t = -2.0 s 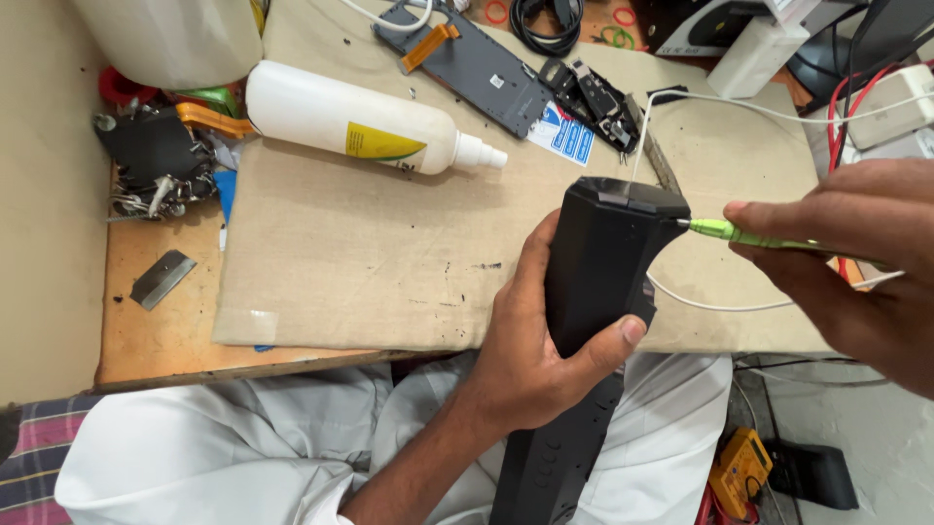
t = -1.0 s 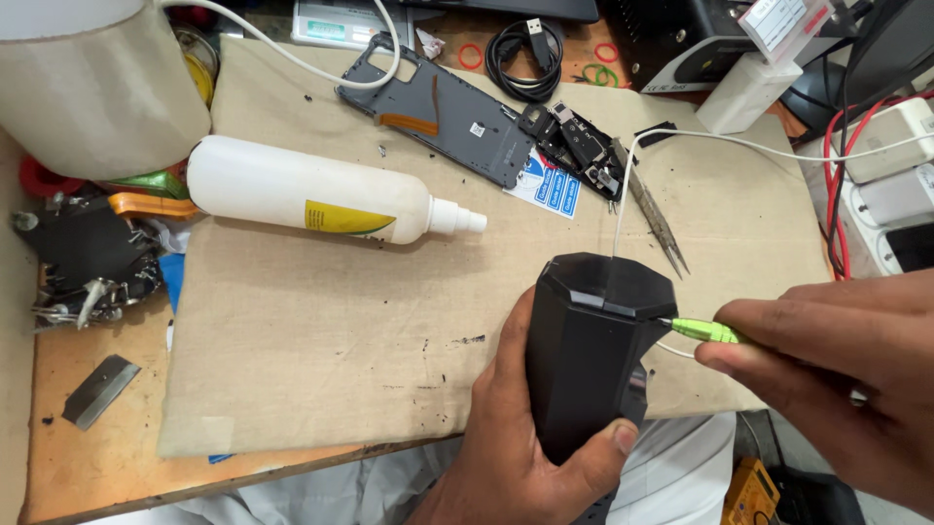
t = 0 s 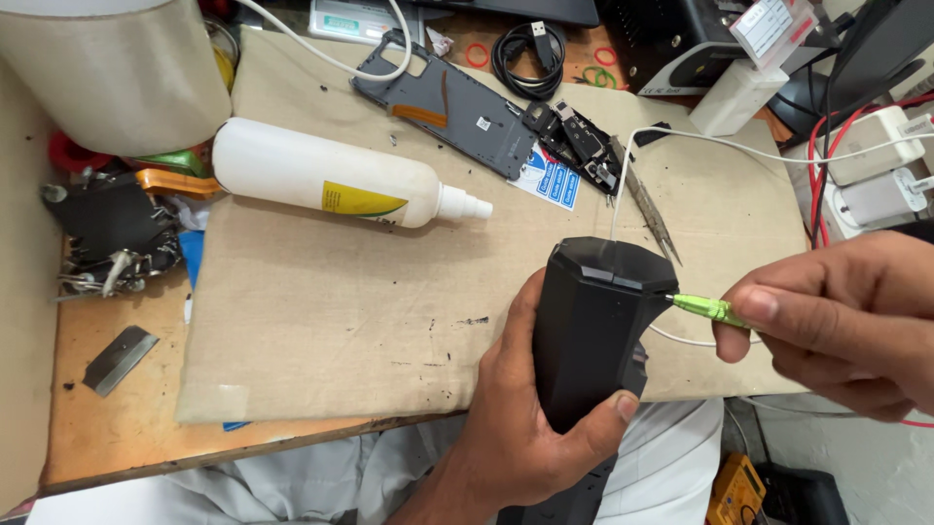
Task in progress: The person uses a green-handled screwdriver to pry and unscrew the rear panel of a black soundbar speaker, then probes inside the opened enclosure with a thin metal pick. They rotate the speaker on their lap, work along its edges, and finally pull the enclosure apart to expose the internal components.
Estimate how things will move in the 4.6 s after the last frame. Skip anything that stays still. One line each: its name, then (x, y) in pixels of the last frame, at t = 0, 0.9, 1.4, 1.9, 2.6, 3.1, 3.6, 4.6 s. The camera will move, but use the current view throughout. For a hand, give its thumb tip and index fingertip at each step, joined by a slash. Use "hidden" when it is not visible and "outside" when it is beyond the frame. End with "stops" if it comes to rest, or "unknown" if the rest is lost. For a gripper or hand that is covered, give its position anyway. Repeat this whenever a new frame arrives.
black soundbar speaker: (581, 405) (577, 402) (572, 404) (568, 403) (565, 406) (563, 421) (554, 422) (395, 329)
green-handled screwdriver: (759, 319) (717, 317) (721, 312) (699, 309) (691, 299) (704, 288) (739, 345) (728, 171)
metal tweezers with wrapped handle: (647, 204) (647, 204) (647, 204) (647, 204) (647, 204) (647, 204) (647, 204) (711, 300)
left hand: (621, 400)/(564, 264) (617, 402)/(563, 265) (608, 395)/(555, 265) (602, 397)/(549, 266) (601, 396)/(548, 265) (598, 390)/(553, 265) (588, 377)/(548, 268) (124, 247)/(224, 162)
right hand: (756, 304)/(736, 329) (729, 355)/(711, 292) (719, 300)/(731, 351) (708, 361)/(687, 290) (694, 336)/(698, 295) (696, 301)/(705, 308) (724, 361)/(711, 346) (711, 328)/(713, 298)

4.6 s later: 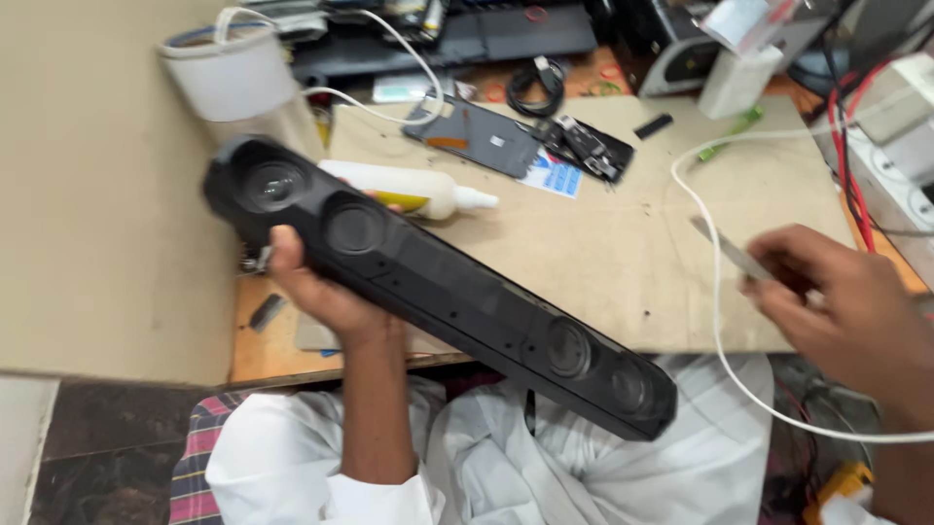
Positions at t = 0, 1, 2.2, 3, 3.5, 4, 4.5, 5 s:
black soundbar speaker: (438, 292) (415, 262) (411, 267) (405, 264) (394, 275) (400, 284) (412, 288) (395, 290)
metal tweezers with wrapped handle: (752, 267) (821, 418) (834, 384) (836, 359) (838, 357) (832, 359) (811, 360) (813, 365)
left hand: (271, 233)/(323, 183) (255, 229)/(303, 179) (250, 237)/(297, 184) (243, 236)/(294, 191) (224, 248)/(282, 185) (216, 269)/(279, 195) stops
right hand: (766, 299)/(766, 269) (777, 433)/(777, 423) (801, 397)/(790, 383) (839, 377)/(836, 359) (828, 365)/(830, 346) (773, 363)/(793, 350) (802, 350)/(818, 343) (813, 367)/(820, 360)

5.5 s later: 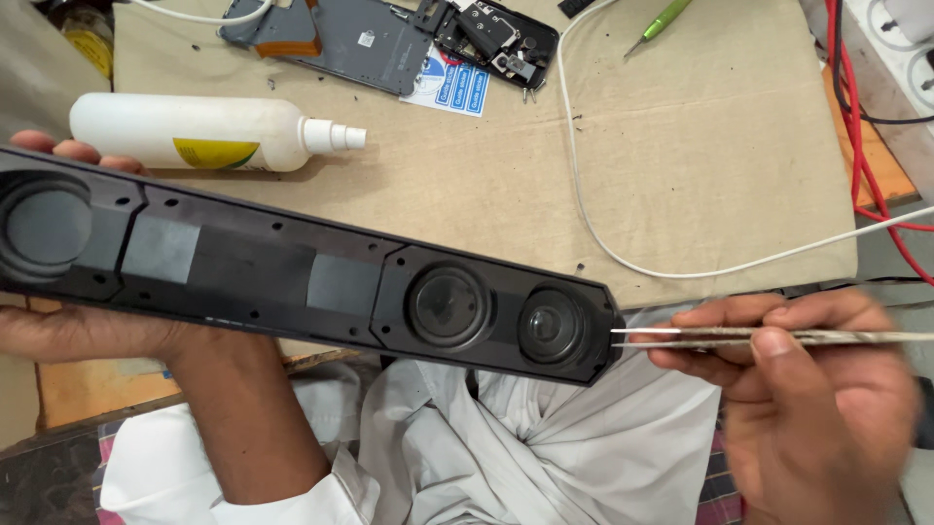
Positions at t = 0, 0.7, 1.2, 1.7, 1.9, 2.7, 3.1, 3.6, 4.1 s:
black soundbar speaker: (254, 268) (271, 260) (227, 278) (205, 301) (215, 296) (221, 302) (229, 302) (307, 241) (590, 197)
metal tweezers with wrapped handle: (771, 337) (774, 398) (744, 242) (671, 238) (637, 400) (706, 342) (644, 275) (611, 336) hidden
left hand: outside/(45, 167) outside/(42, 156) outside/(45, 145) outside/(19, 161) outside/(29, 154) outside/(47, 151) outside/(50, 144) outside/(88, 64) outside
right hand: (765, 329)/(770, 318) (724, 389)/(712, 375) (711, 268)/(707, 258) (653, 308)/(651, 302) (624, 364)/(621, 362) (637, 370)/(640, 368) (642, 294)/(635, 288) (590, 369)/(571, 330) (526, 447)/(529, 366)

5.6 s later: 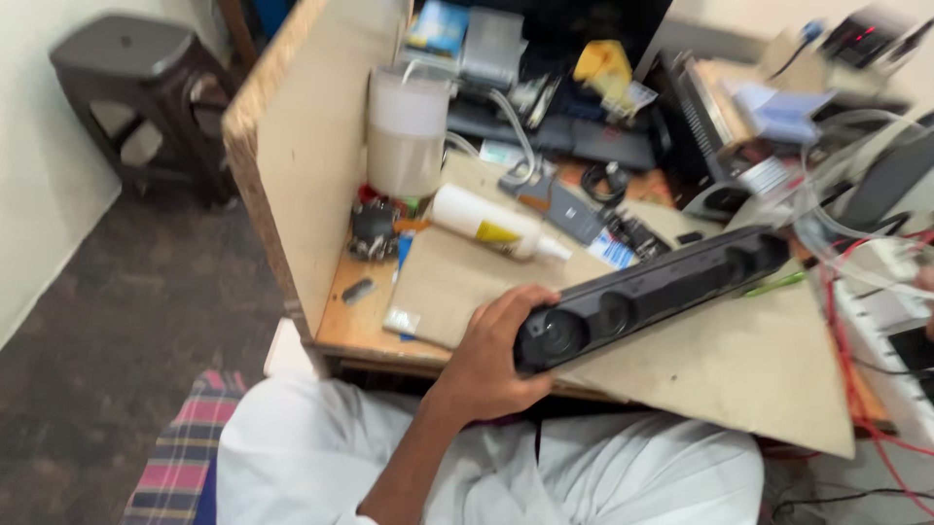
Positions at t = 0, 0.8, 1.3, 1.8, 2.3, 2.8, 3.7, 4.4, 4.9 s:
black soundbar speaker: (664, 292) (648, 277) stops
metal tweezers with wrapped handle: hidden (668, 344) (668, 356) (668, 368) (661, 343) (653, 344) (623, 323) (652, 339) (634, 368)
left hand: (546, 376)/(547, 300) (556, 364)/(529, 286) (555, 375)/(527, 289) (560, 372)/(530, 288) (563, 379)/(527, 287) (554, 393)/(525, 286) (518, 379)/(521, 281) (529, 378)/(525, 282) (530, 380)/(526, 284)
right hand: (859, 281)/(842, 272) (620, 377)/(599, 339) (608, 370)/(608, 357) (602, 371)/(608, 359) (620, 379)/(595, 341) (608, 369)/(592, 344) (592, 343)/(577, 329) (592, 351)/(588, 340) (592, 366)/(596, 357)

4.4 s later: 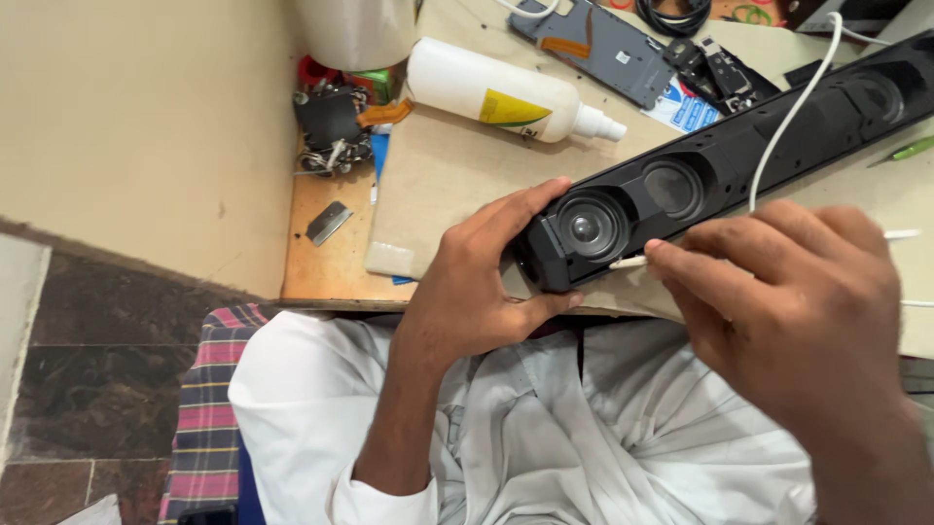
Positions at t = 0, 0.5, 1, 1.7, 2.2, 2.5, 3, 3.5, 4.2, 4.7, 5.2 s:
metal tweezers with wrapped handle: (765, 248) (725, 285) (703, 312) (708, 328) (721, 278) (729, 244) (686, 327) hidden hidden (724, 341) (647, 317)
right hand: (664, 268)/(659, 255) (660, 283)/(668, 273) (667, 321)/(669, 302) (674, 347)/(663, 311) (670, 311)/(641, 286) (644, 318)/(675, 317) (650, 326)/(630, 296) (642, 329)/(669, 323) (645, 309)/(648, 301) (634, 306)/(632, 294) (601, 309)/(609, 283)

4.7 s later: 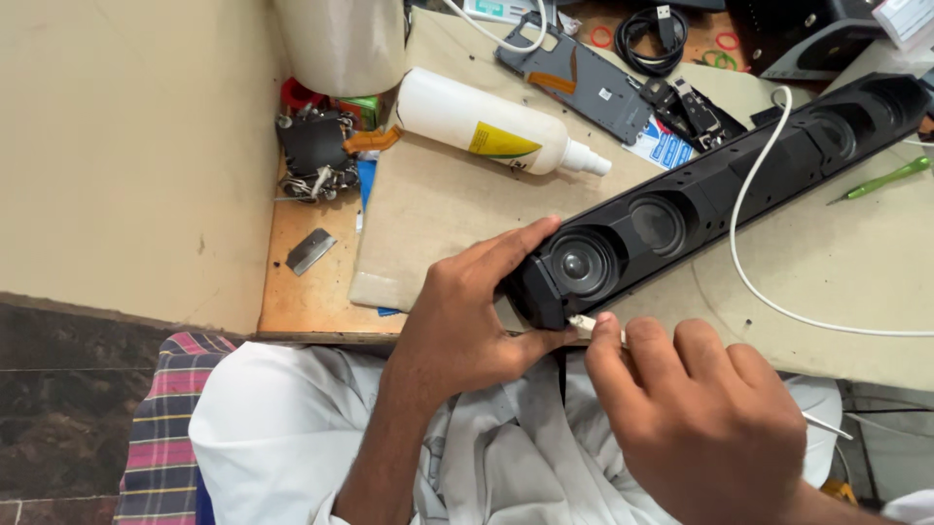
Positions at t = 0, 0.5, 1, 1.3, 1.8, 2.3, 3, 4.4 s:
black soundbar speaker: (730, 187) (728, 182) (693, 206) (627, 222) (653, 214) (647, 225) (645, 239) (640, 234)
metal tweezers with wrapped handle: (708, 376) (633, 351) outside outside (837, 258) (842, 255) (849, 250) (854, 237)
white charging cable: (733, 241) (733, 241) (867, 199) outside (745, 244) outside (787, 204) (787, 212)
left hand: (574, 336)/(553, 212) (566, 341)/(546, 214) (511, 341)/(501, 229) (429, 342)/(430, 224) (667, 259)/(634, 171) (687, 233)/(646, 182) (694, 249)/(650, 189) (678, 267)/(651, 186)
right hand: (621, 340)/(619, 328) (588, 341)/(596, 316) (860, 264)/(893, 207) outside (786, 271)/(768, 245) (892, 253)/(871, 228) (795, 288)/(785, 272) (782, 269)/(751, 246)

